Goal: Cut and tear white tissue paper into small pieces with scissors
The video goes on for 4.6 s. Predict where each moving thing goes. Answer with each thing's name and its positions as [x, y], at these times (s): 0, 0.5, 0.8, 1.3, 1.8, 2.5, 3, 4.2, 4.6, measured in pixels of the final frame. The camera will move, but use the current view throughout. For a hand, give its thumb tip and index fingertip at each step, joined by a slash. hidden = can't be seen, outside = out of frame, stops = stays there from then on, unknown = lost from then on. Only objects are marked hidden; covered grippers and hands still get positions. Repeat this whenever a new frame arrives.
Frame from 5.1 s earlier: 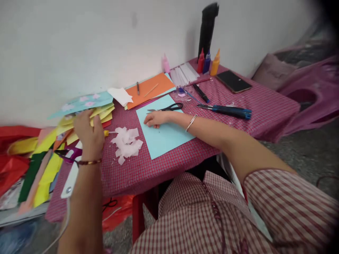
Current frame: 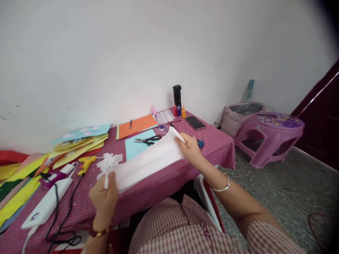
white tissue paper sheet: [147, 161] [151, 150] [225, 108] [181, 126] [165, 141] [149, 148] [150, 147] [156, 153] [148, 152]
right hand: [175, 139]/[177, 145] [194, 129]/[188, 132] [232, 113]/[215, 112] [197, 121]/[194, 122] [177, 132]/[176, 132] [169, 137]/[172, 138] [177, 130]/[180, 137] [170, 136]/[177, 144] [170, 138]/[172, 144]

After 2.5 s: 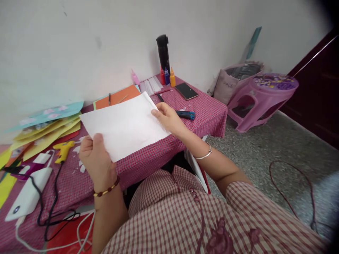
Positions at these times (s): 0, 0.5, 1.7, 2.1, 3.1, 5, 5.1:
white tissue paper sheet: [126, 127] [127, 126] [137, 132] [127, 133] [152, 119] [138, 155] [140, 155]
white tissue paper piece: hidden hidden hidden hidden [110, 117] [115, 135] [115, 135]
left hand: [102, 135]/[102, 135] [101, 141]/[99, 139] [120, 138]/[119, 137] [99, 142]/[107, 151] [107, 113]/[100, 114] [130, 147]/[133, 141] [129, 146]/[130, 139]
right hand: [152, 110]/[156, 112] [160, 101]/[165, 110] [151, 110]/[161, 119] [152, 112]/[156, 120] [155, 110]/[160, 111] [137, 152]/[137, 142] unknown

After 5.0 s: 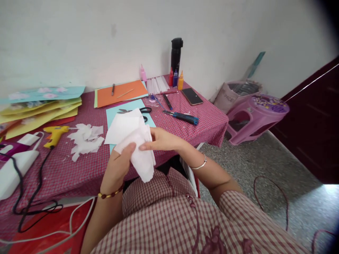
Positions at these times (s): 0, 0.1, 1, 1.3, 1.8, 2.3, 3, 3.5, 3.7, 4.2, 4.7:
white tissue paper sheet: [141, 152] [142, 151] [150, 144] [151, 147] [138, 150] [148, 168] [154, 165] [149, 150] [152, 154] stops
left hand: [134, 141]/[137, 137] [132, 141]/[134, 134] [146, 154]/[146, 152] [128, 147]/[128, 136] [119, 146]/[120, 146] [142, 153]/[137, 141] [134, 156]/[136, 157] [133, 154]/[131, 153] [131, 152]/[130, 151] [132, 153]/[134, 151] [143, 153]/[143, 147]

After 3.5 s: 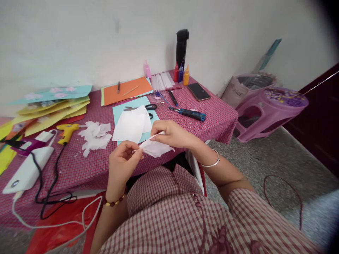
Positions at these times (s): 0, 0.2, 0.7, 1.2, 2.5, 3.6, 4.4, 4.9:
white tissue paper sheet: [155, 147] [158, 150] [158, 153] [158, 151] [156, 132] [149, 141] [136, 144] [133, 142]
left hand: [140, 150]/[138, 150] [138, 148]/[136, 148] [139, 149]/[141, 147] [150, 149]/[149, 143] [140, 149]/[141, 150] [145, 146]/[145, 148] [121, 145]/[126, 148] [129, 152]/[135, 147]
right hand: [151, 139]/[154, 141] [151, 136]/[155, 136] [150, 141]/[154, 142] [151, 140]/[155, 140] [162, 120]/[164, 121] [150, 132]/[154, 133] [147, 134]/[152, 133] [146, 132]/[152, 131]

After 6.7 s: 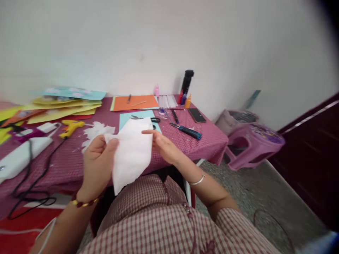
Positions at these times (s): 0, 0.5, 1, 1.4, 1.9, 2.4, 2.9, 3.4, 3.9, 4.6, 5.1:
white tissue paper sheet: [131, 152] [139, 150] [142, 153] [144, 168] [134, 143] [139, 141] [138, 145] [132, 130] [127, 130] [159, 169] [137, 156]
left hand: [119, 140]/[117, 140] [118, 139]/[113, 139] [94, 136]/[106, 140] [141, 152]/[139, 153] [106, 133]/[115, 141] [119, 136]/[116, 137] [122, 138]/[119, 137] [116, 134]/[111, 132] [111, 133]/[106, 131] [143, 156]/[152, 143] [140, 151]/[133, 144]
right hand: [155, 135]/[143, 132] [149, 139]/[149, 137] [149, 140]/[158, 146] [144, 151]/[147, 154] [151, 138]/[154, 141] [157, 133]/[155, 131] [160, 134]/[157, 133] [147, 141]/[151, 141] [154, 134]/[160, 137] [149, 149]/[151, 143] [152, 145]/[154, 138]

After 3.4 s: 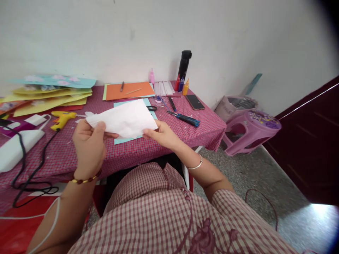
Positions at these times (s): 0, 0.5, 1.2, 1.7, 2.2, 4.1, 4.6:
white tissue paper sheet: [124, 119] [119, 120] [155, 157] [132, 147] [132, 145] [137, 145] [139, 145]
left hand: [108, 125]/[103, 122] [103, 124]/[97, 122] [139, 146]/[148, 133] [135, 141]/[127, 134] [119, 132]/[109, 133] [119, 132]/[118, 126] [120, 133]/[117, 134]
right hand: [142, 131]/[147, 131] [149, 123]/[155, 126] [143, 138]/[146, 132] [147, 134]/[149, 127] [142, 133]/[149, 130] [149, 122]/[151, 125] [151, 125]/[151, 124]

